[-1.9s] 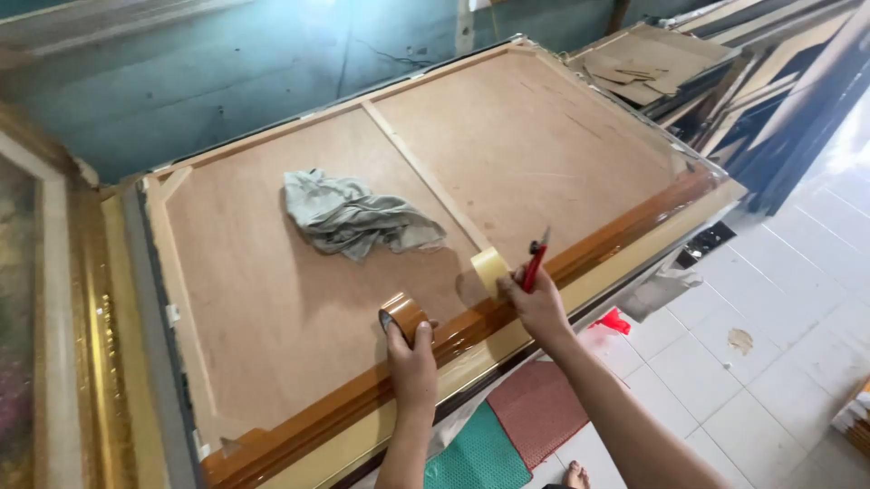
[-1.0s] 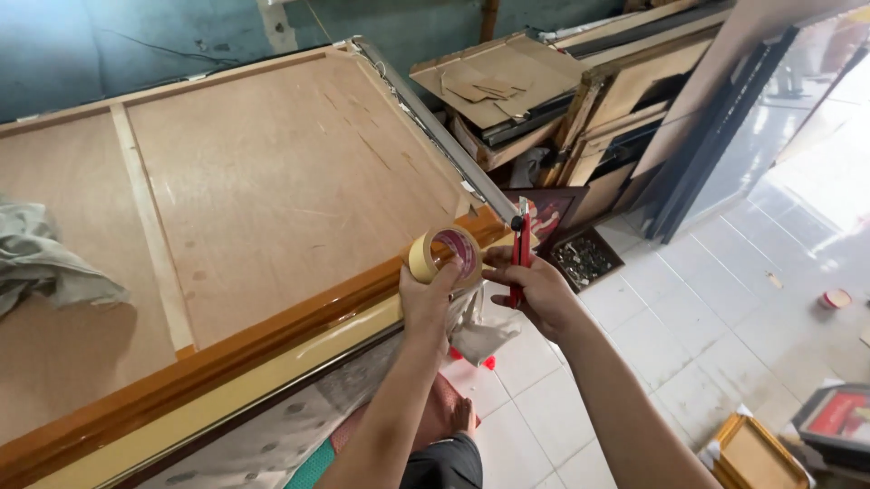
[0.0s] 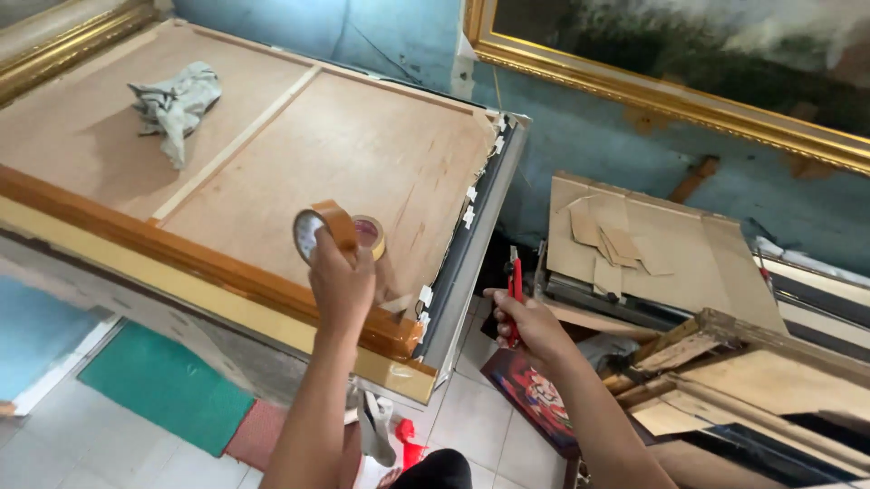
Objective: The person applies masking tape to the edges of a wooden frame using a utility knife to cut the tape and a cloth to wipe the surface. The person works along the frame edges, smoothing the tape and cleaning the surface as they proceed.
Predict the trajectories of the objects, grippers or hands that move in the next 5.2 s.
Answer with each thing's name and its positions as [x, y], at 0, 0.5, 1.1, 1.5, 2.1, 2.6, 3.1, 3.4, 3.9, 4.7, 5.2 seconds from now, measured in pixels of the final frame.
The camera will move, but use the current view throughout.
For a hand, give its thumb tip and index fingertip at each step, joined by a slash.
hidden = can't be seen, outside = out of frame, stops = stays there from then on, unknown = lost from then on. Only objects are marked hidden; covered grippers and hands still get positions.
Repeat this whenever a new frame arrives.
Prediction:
brown tape roll: [325, 231] [418, 264] [409, 251] [435, 192] [358, 209] [371, 198] [378, 193] stops
red utility knife: [514, 292] [464, 228] [408, 199] [408, 199] [412, 204] [446, 163] [516, 152] [518, 163] [515, 165] [518, 160] [518, 143]
left hand: [367, 248]/[343, 232] [451, 271]/[444, 265] [443, 247]/[424, 241] [460, 199]/[449, 176] [394, 214]/[384, 207] [392, 214]/[393, 194] [510, 156]/[491, 126] [498, 150]/[494, 148] [492, 135]/[486, 145] [484, 93]/[480, 98] [496, 130]/[494, 131]
right hand: [495, 293]/[491, 295] [466, 236]/[467, 224] [481, 167]/[480, 148] [492, 139]/[502, 166] [425, 168]/[416, 182] [445, 152]/[453, 147] [521, 141]/[516, 137] [519, 148]/[510, 144] [516, 147]/[506, 150] [520, 142]/[512, 146] [523, 126]/[514, 140]

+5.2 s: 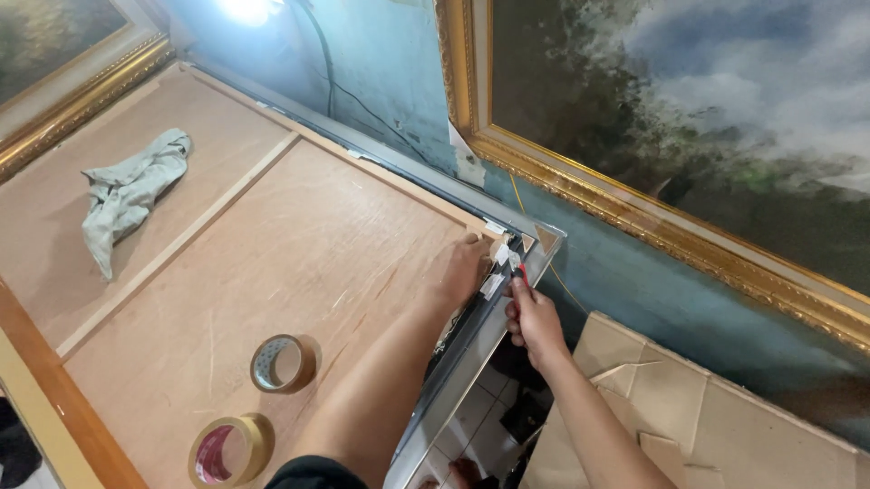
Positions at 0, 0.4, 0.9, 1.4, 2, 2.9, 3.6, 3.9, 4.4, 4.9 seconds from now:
red utility knife: [519, 285] [509, 302] [481, 340] [459, 364] [477, 352] [477, 349] [471, 340] [464, 344] stops
left hand: [487, 264]/[485, 262] [469, 237]/[475, 236] [448, 339]/[449, 323] [430, 307]/[435, 305] [449, 348]/[444, 343] [456, 325]/[447, 303] [448, 323]/[449, 319] [448, 322]/[448, 317] [421, 316]/[422, 313] [431, 355]/[427, 356]
right hand: [516, 281]/[503, 294] [506, 284]/[496, 304] [477, 333]/[469, 353] [454, 372]/[451, 398] [475, 356]/[463, 376] [475, 351]/[466, 370] [467, 352]/[460, 371] [464, 354]/[458, 376] [462, 362]/[454, 383] [458, 365]/[450, 385]

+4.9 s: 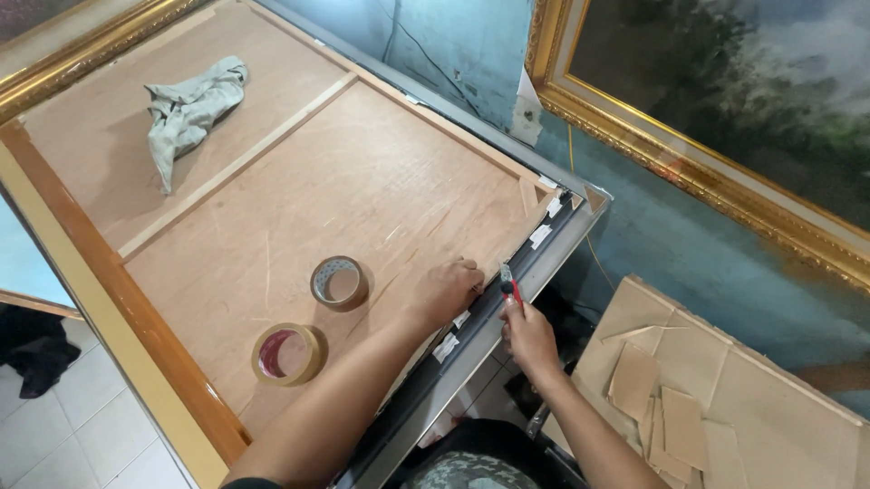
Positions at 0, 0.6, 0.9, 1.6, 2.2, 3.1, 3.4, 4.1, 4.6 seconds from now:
red utility knife: [511, 289] [518, 304] [532, 290] [509, 278] [546, 279] [530, 289] [511, 296] [472, 337] [416, 364]
left hand: [482, 291]/[478, 292] [472, 269]/[469, 266] [500, 280]/[502, 262] [485, 249]/[485, 250] [511, 264]/[516, 249] [458, 235]/[456, 231] [447, 254]/[456, 257] [453, 299]/[460, 296] [328, 333]/[341, 336]
right hand: [509, 301]/[498, 319] [520, 307]/[505, 324] [531, 287]/[518, 305] [509, 286]/[498, 307] [544, 278]/[531, 293] [531, 288]/[519, 304] [510, 296]/[500, 313] [473, 341]/[471, 365] [416, 359]/[408, 377]

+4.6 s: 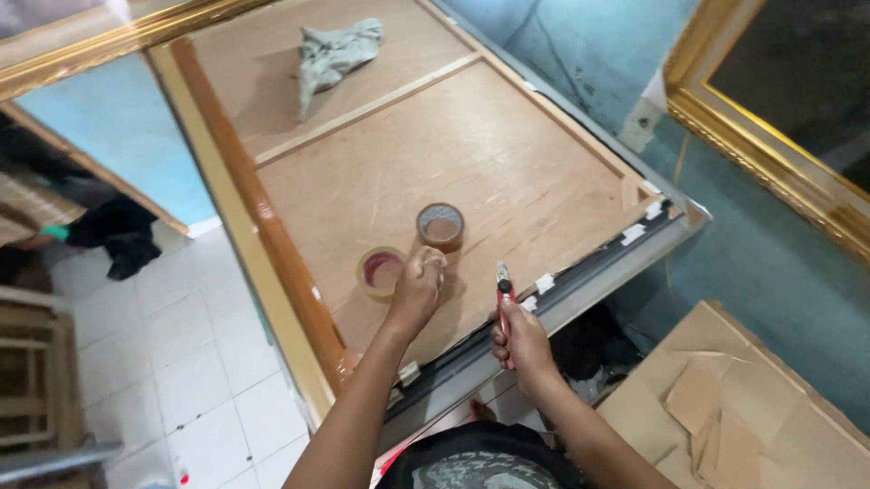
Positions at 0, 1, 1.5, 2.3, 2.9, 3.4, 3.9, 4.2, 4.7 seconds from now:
red utility knife: [504, 306] [314, 408] [438, 385] [420, 393] [417, 399] [420, 399] [412, 401] [413, 419] [389, 457]
left hand: [437, 256]/[444, 264] [160, 476]/[180, 449] [393, 395]/[382, 365] [394, 376]/[397, 371] [395, 373]/[390, 370] [405, 376]/[392, 374] [392, 378]/[393, 371] [388, 374]/[390, 369] [379, 355]/[382, 355]
right hand: [506, 300]/[493, 316] [326, 400]/[325, 423] [440, 373]/[432, 385] [430, 406]/[429, 425] [425, 410]/[424, 430] [429, 412]/[427, 431] [423, 412]/[423, 433] [413, 403]/[408, 424] [385, 438]/[385, 456]

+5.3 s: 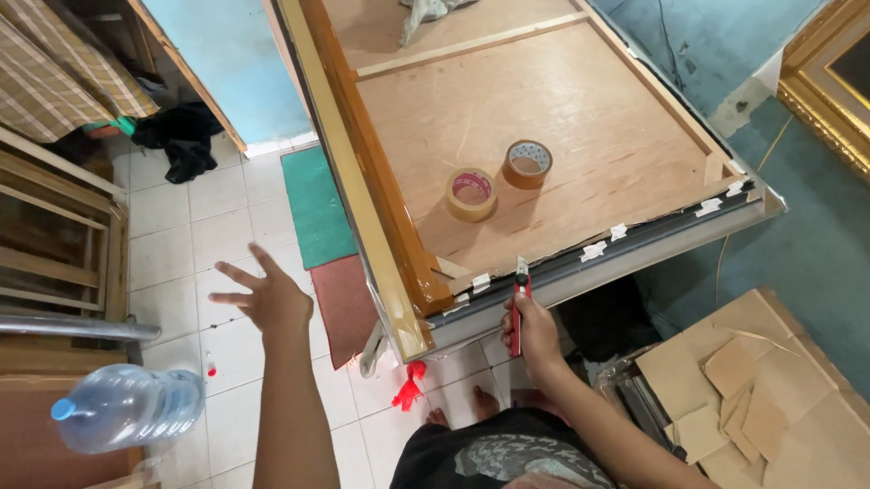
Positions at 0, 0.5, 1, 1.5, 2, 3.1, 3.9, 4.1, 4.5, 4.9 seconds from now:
brown tape roll: [526, 164] [526, 164] [531, 153] [537, 204] [516, 241] [591, 241] [613, 263] [605, 266] [613, 265] [617, 259]
red utility knife: [519, 302] [517, 235] [533, 195] stops
left hand: [299, 289]/[272, 258] [472, 242]/[468, 237] [507, 228]/[494, 183] [541, 217]/[531, 201] [543, 264]/[518, 258] [602, 266]/[584, 244] [632, 294]/[616, 280] [626, 295]/[605, 295] [613, 296]/[618, 287] [624, 290]/[626, 282]
right hand: [520, 293]/[508, 304] [521, 254]/[527, 228] [534, 179]/[534, 160] [550, 195]/[522, 209] [532, 248]/[536, 230] [812, 186]/[803, 192] [768, 193]/[765, 191] [759, 194]/[759, 192] [764, 192]/[770, 183] [760, 185]/[772, 179]

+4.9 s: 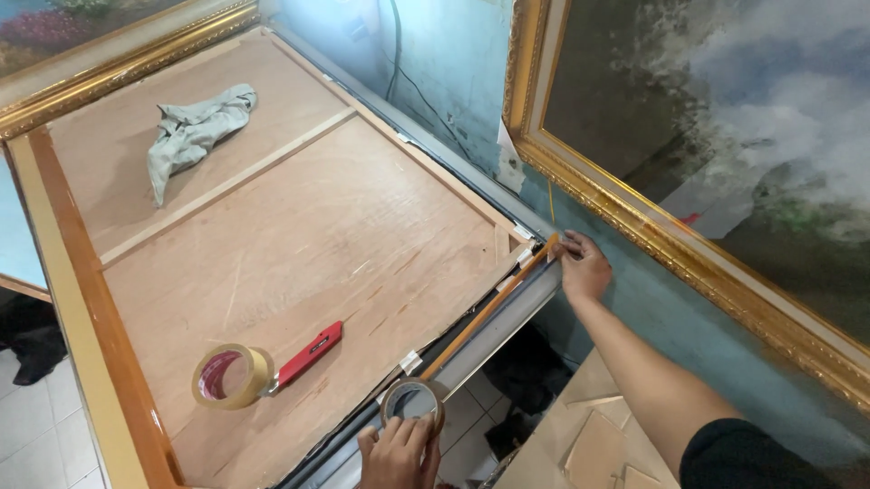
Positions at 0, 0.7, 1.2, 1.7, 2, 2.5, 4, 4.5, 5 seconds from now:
brown tape roll: [412, 406] [409, 407] [408, 405] [412, 406] [395, 427] outside outside outside outside
left hand: [434, 438]/[434, 426] [432, 436]/[432, 424] [434, 430]/[433, 429] [434, 436]/[420, 442] [414, 477]/[402, 457] outside outside outside outside
right hand: [556, 245]/[565, 234] [550, 240]/[557, 238] [551, 249]/[552, 248] [571, 262]/[557, 247] [546, 288]/[540, 264] [505, 337]/[501, 310] outside outside outside

